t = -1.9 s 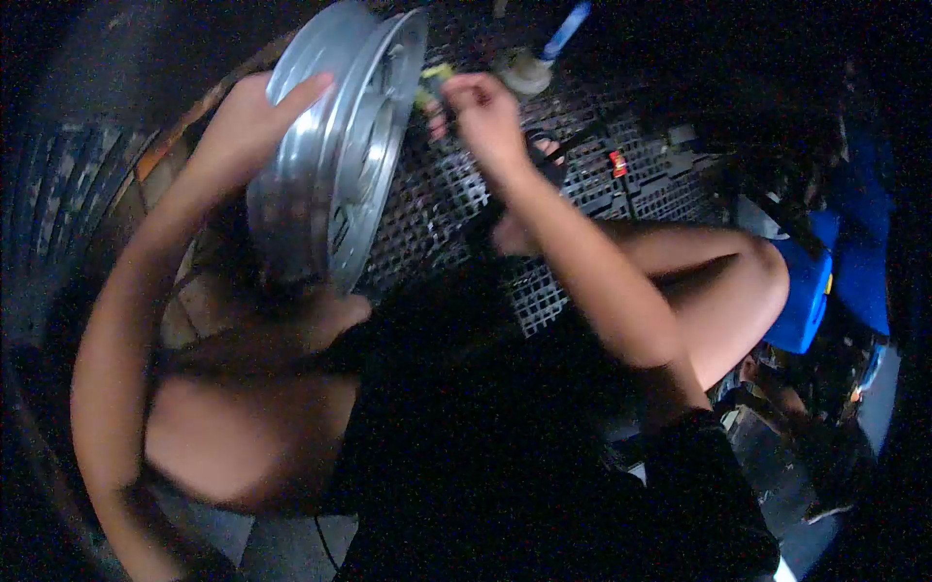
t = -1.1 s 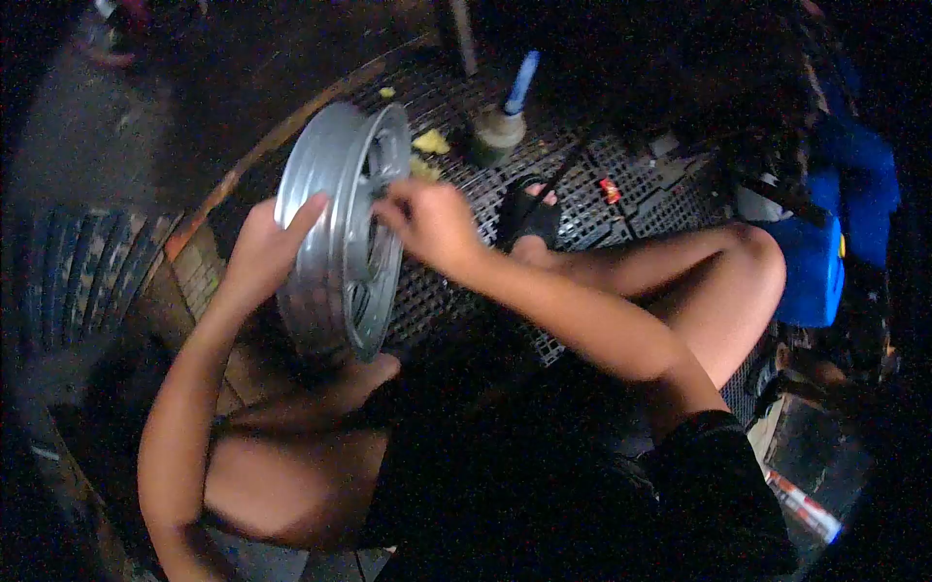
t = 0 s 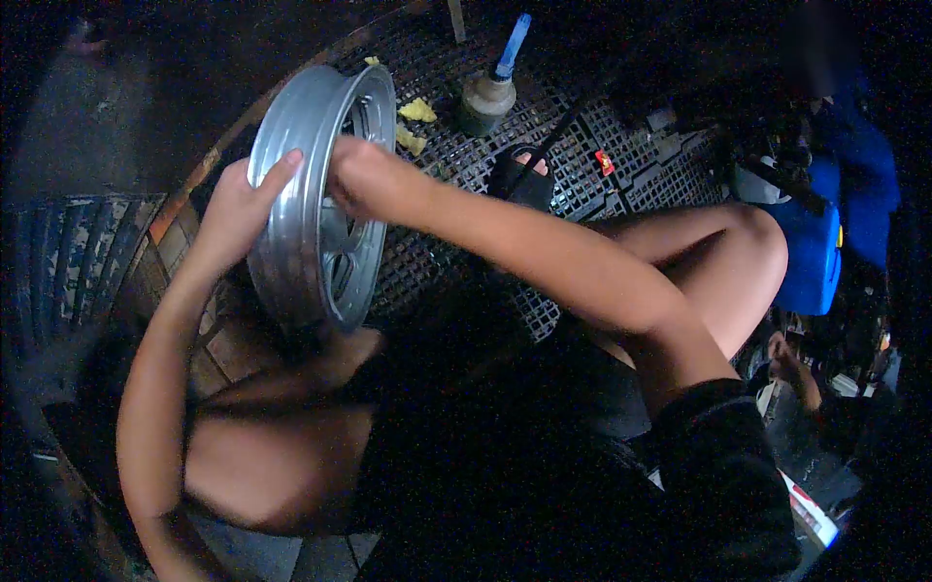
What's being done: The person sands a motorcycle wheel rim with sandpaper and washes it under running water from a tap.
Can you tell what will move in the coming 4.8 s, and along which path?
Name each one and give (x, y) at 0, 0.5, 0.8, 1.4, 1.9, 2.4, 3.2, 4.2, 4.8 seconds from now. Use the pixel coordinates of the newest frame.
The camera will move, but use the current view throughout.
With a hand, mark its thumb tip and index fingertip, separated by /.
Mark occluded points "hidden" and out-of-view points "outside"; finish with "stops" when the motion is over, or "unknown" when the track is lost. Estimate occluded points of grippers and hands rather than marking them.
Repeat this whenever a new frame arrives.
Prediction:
silver motorcycle wheel rim: (323, 199) (324, 203) (334, 198) (336, 201) (335, 199) (324, 200) (308, 211) (307, 204) (305, 171)
left hand: (297, 159)/(293, 180) (263, 173)/(260, 175) (267, 175)/(261, 183) (272, 176)/(267, 181) (268, 172)/(267, 179) (268, 176)/(262, 181) (279, 160)/(277, 171) (276, 206)/(286, 223) (283, 159)/(300, 174)
right hand: (339, 179)/(325, 172) (399, 132)/(407, 117) (354, 171)/(359, 163) (334, 216)/(336, 207) (324, 197)/(332, 194) (318, 204)/(315, 197) (326, 179)/(319, 169) (336, 212)/(330, 200) (406, 213)/(390, 198)

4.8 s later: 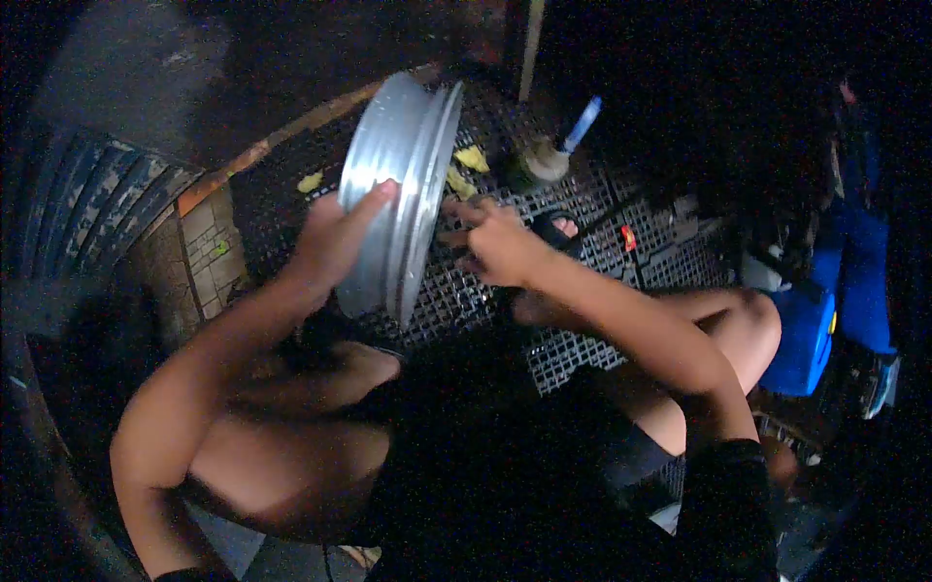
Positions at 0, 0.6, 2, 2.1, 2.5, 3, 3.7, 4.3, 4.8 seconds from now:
silver motorcycle wheel rim: (400, 201) (424, 188) (360, 173) (360, 173) (357, 174) (339, 169) (340, 164) (336, 174) (335, 209)
right hand: (468, 251)/(454, 236) (395, 147)/(412, 71) (293, 92)/(304, 89) (304, 93)/(313, 79) (290, 86)/(303, 107) (290, 94)/(312, 109) (339, 106)/(336, 100) (308, 151)/(310, 124) (307, 153)/(316, 129)

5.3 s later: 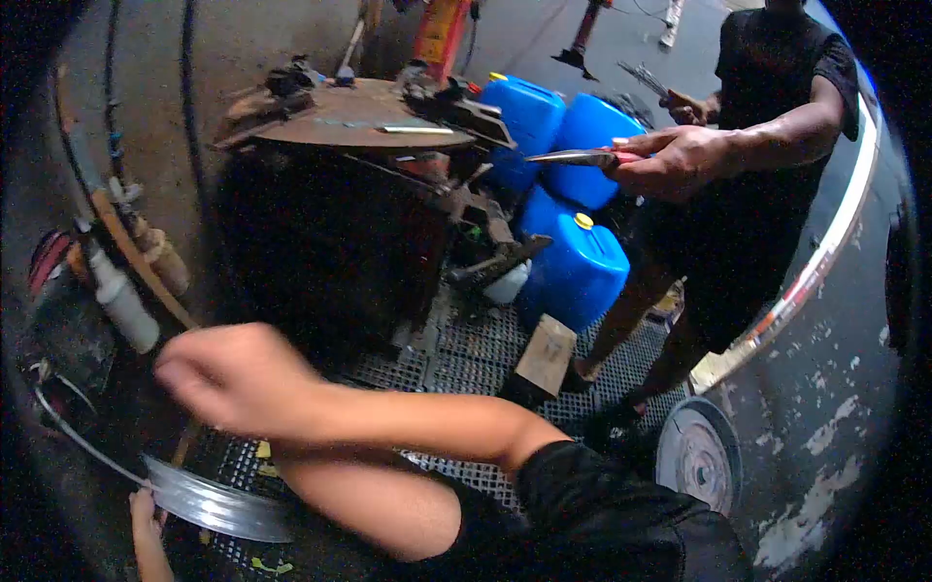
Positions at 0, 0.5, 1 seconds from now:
red-handled pliers: (585, 157) (464, 231) (156, 482)
left hand: (143, 484)/(147, 486) (150, 481)/(157, 490) (179, 497)/(189, 498)
right hand: (174, 378)/(176, 363) (514, 181)/(448, 165) (168, 483)/(173, 493)

